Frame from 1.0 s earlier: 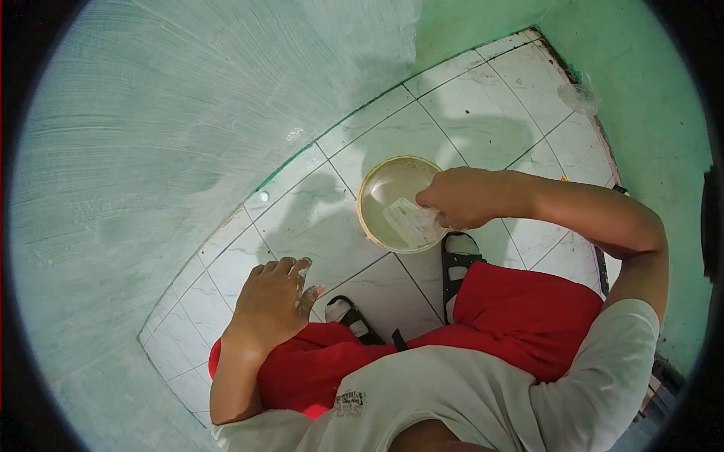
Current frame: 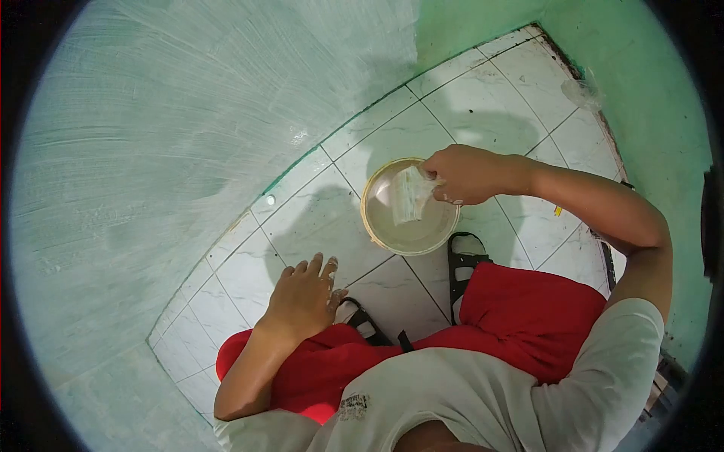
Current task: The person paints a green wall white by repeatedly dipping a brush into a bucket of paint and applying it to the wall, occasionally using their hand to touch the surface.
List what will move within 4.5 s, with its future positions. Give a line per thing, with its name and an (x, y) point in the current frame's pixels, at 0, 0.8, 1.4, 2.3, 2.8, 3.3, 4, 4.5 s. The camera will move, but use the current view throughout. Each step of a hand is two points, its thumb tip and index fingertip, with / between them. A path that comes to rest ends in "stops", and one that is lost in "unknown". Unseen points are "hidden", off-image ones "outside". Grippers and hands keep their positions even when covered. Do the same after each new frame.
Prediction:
wide paint brush: (412, 193) (417, 145) (431, 79) (436, 25) (437, 76) (429, 77) (442, 67) (435, 66)
left hand: (342, 292)/(330, 262) (335, 281)/(323, 252) (324, 295)/(305, 268) (323, 303)/(305, 275) (318, 308)/(299, 280) (323, 300)/(305, 276) (321, 298)/(303, 272) (317, 305)/(300, 280)
right hand: (441, 198)/(443, 186) (465, 151)/(467, 146) (442, 93)/(450, 101) (450, 34)/(465, 42) (450, 86)/(459, 93) (440, 85)/(447, 92) (454, 78)/(463, 89) (443, 74)/(451, 83)

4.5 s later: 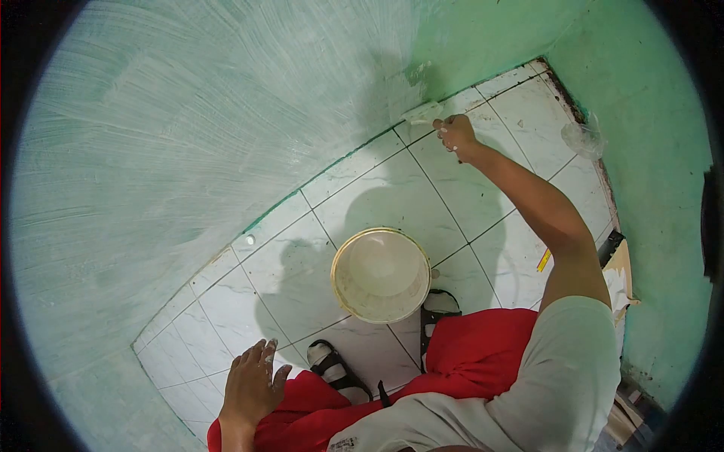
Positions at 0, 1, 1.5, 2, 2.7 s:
wide paint brush: (425, 114) (417, 120) (434, 32) (434, 94) outside
right hand: (433, 124)/(441, 134) (434, 130)/(433, 116) (470, 46)/(466, 25) (457, 105)/(457, 92) (513, 5)/outside

